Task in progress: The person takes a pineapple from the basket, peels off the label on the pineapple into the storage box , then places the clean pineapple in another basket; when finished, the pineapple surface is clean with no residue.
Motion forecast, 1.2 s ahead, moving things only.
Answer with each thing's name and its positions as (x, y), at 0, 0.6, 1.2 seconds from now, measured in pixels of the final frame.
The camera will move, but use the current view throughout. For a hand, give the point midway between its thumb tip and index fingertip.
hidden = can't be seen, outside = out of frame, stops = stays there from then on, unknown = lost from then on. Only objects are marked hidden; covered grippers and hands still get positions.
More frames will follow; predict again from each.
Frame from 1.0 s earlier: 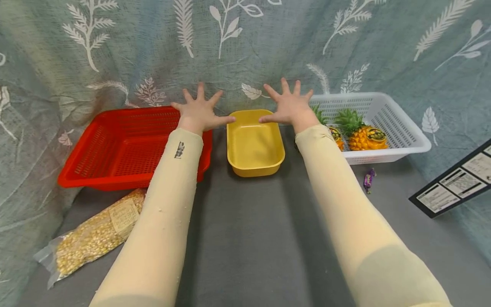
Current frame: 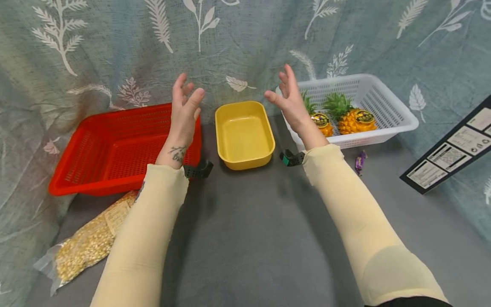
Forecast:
left hand: (186, 83) (191, 148) (168, 179)
right hand: (268, 79) (275, 123) (277, 148)

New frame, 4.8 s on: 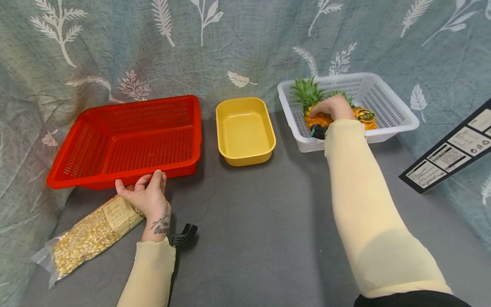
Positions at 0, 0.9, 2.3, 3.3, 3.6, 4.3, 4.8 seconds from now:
small pineapple with green crown: (316, 113) (267, 124) (246, 197) (246, 196) (253, 195) (252, 190) (252, 179)
round black and yellow sticker label with white back: hidden (281, 115) (259, 190) (259, 191) (263, 189) (262, 183) (263, 173)
left hand: (133, 170) (133, 171) (158, 170) (211, 195) (214, 197) (212, 192) (213, 182)
right hand: (306, 114) (260, 122) (243, 194) (242, 193) (253, 187) (257, 184) (258, 173)

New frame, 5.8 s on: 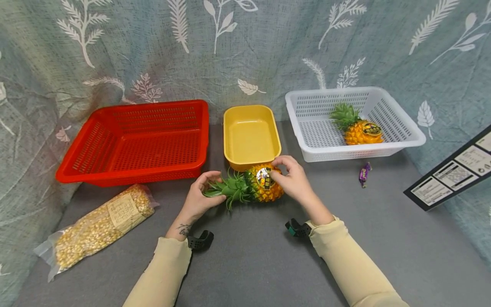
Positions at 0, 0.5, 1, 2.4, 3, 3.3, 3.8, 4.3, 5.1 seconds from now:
round black and yellow sticker label with white back: (265, 177) (265, 179) (267, 180) (254, 143) stops
left hand: (215, 184) (214, 184) (215, 185) (214, 185) (214, 185) (214, 185) (214, 185) (221, 185) (266, 185)
right hand: (261, 169) (261, 171) (262, 174) (263, 135) (290, 139) (307, 146) (312, 154) stops

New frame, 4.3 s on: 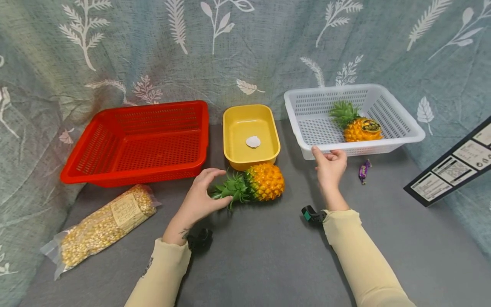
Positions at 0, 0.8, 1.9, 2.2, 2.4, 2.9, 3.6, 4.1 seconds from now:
small pineapple with green crown: (256, 183) (256, 184) (247, 207) (244, 208) (244, 206) (244, 215) stops
left hand: (221, 184) (266, 183) (245, 212) (248, 209) (250, 207) (243, 223) (223, 201) (236, 209)

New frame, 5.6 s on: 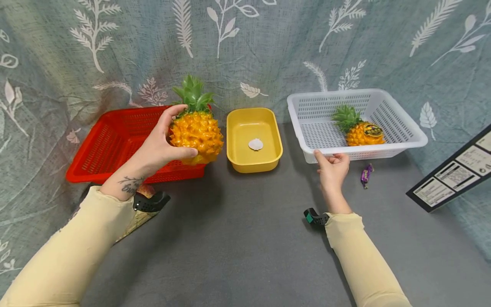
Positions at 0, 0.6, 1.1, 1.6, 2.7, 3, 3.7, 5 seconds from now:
small pineapple with green crown: (196, 130) (176, 128) (182, 142) (174, 148) stops
left hand: (185, 128) (170, 123) (173, 131) (170, 128) (160, 170) (156, 169) stops
right hand: (313, 152) (313, 152) (313, 152) (313, 152) (313, 152) (313, 152) (318, 151) (361, 98)

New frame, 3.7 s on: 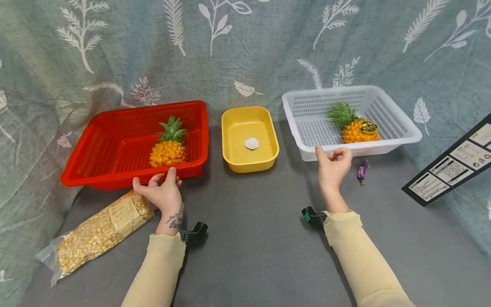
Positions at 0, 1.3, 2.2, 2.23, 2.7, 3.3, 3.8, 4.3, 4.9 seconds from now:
small pineapple with green crown: (355, 129) (355, 129) (355, 127) (355, 126) (357, 111) (313, 110) (256, 178) (253, 200) (252, 203)
left hand: (147, 169) (147, 170) (147, 170) (147, 170) (148, 170) (148, 169) (148, 169) (147, 169) (166, 173)
right hand: (315, 149) (356, 95) (346, 121) (347, 120) (350, 102) (307, 108) (254, 167) (247, 190) (244, 192)

